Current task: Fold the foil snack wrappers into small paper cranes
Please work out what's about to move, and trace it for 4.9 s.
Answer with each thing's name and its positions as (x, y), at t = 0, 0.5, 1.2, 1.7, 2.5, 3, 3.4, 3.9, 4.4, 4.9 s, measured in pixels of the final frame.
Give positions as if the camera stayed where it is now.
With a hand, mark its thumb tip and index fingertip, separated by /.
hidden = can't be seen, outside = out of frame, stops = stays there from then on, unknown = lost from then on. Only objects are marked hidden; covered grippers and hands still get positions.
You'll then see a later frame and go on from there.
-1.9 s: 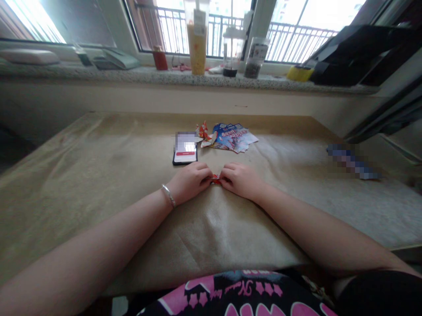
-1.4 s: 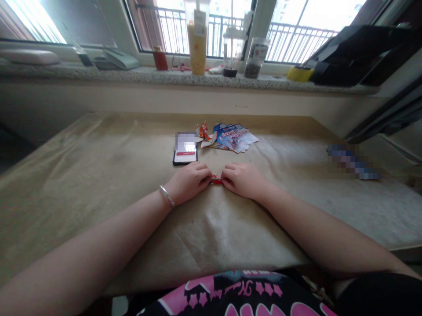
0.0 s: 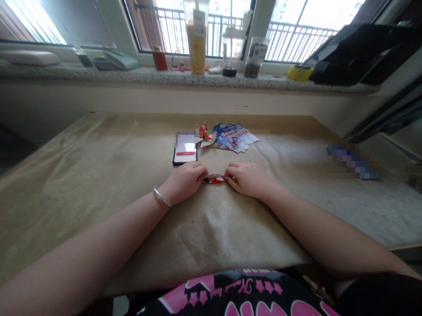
left hand: (205, 175)/(205, 179) (208, 179)/(206, 179) (206, 175)/(208, 179) (210, 180)/(210, 180) (210, 182)/(209, 184) (209, 182)/(208, 185) (210, 182)/(207, 186) (211, 184)/(212, 185) (211, 184)/(215, 182) (211, 183)/(215, 180)
right hand: (227, 177)/(227, 179) (221, 179)/(218, 178) (221, 176)/(217, 176) (222, 178)/(220, 178) (216, 182)/(218, 182) (216, 186)/(217, 186) (218, 184)/(220, 183) (222, 180)/(221, 180) (222, 182)/(222, 180) (221, 183)/(217, 180)

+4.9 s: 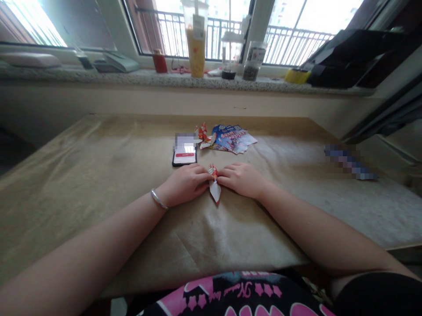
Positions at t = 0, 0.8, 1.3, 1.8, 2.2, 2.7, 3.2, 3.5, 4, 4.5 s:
left hand: (210, 184)/(213, 181) (208, 184)/(209, 183) (208, 186)/(209, 184) (210, 184)/(208, 184) (210, 183)/(206, 183) stops
right hand: (220, 184)/(216, 181) (220, 187)/(218, 184) (219, 182)/(216, 184) (221, 181)/(218, 183) (219, 183)/(218, 182) (221, 181)/(219, 182) (221, 183)/(218, 181) (218, 182)/(216, 182) (218, 180)/(219, 181) (217, 175)/(221, 178)

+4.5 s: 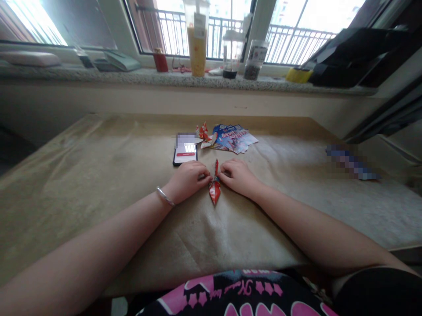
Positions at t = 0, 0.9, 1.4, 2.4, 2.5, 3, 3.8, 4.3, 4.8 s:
left hand: (210, 178)/(206, 180) (208, 180)/(216, 178) (208, 181)/(215, 179) (208, 184)/(220, 180) (207, 184)/(219, 180) (203, 183)/(218, 182) (209, 182)/(213, 182) (209, 181)/(214, 177) (210, 183)/(215, 178)
right hand: (218, 175)/(223, 178) (220, 174)/(224, 177) (220, 174)/(224, 173) (224, 180)/(220, 181) (224, 180)/(221, 182) (228, 179)/(222, 184) (223, 184)/(217, 184) (221, 183)/(218, 179) (220, 182)/(218, 180)

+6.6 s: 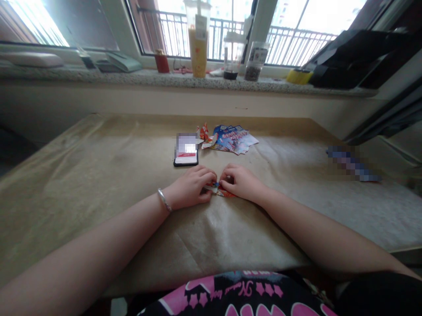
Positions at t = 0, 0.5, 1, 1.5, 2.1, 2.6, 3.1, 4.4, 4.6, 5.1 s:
red folded foil snack wrapper: (218, 189) (218, 188) (217, 185) (216, 184) (216, 181) (216, 178) (217, 177) (218, 183) (220, 184) (222, 186)
left hand: (209, 192)/(216, 185) (208, 192)/(214, 185) (212, 188)/(214, 183) (212, 188)/(214, 182) (212, 186)/(214, 178) (212, 182)/(211, 177) (214, 183)/(215, 176) (213, 185)/(215, 186) (215, 188)/(216, 188) (210, 181)/(212, 185)
right hand: (222, 183)/(222, 185) (225, 186)/(225, 187) (224, 181)/(224, 181) (221, 183)/(220, 184) (219, 183)/(219, 181) (221, 179)/(221, 179) (219, 176)/(219, 177) (223, 184)/(221, 184) (226, 186)/(221, 186) (230, 182)/(220, 185)

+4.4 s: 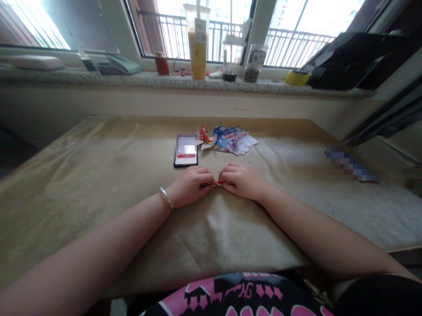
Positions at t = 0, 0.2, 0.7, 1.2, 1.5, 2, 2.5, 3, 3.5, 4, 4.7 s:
red folded foil snack wrapper: (218, 184) (219, 185) (221, 187) (219, 186) (217, 185) (217, 185) (217, 185) (216, 185) (216, 182) (216, 181) (215, 174)

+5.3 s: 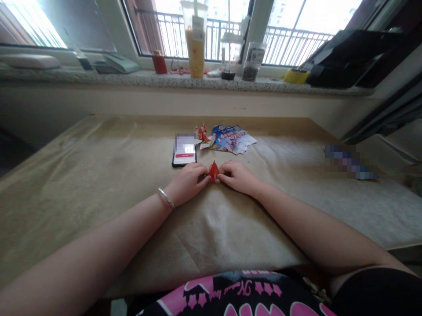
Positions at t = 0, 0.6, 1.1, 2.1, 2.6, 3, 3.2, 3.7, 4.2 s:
left hand: (210, 178)/(209, 180) (210, 178)/(208, 179) (207, 180)/(211, 177) (213, 182)/(214, 182) stops

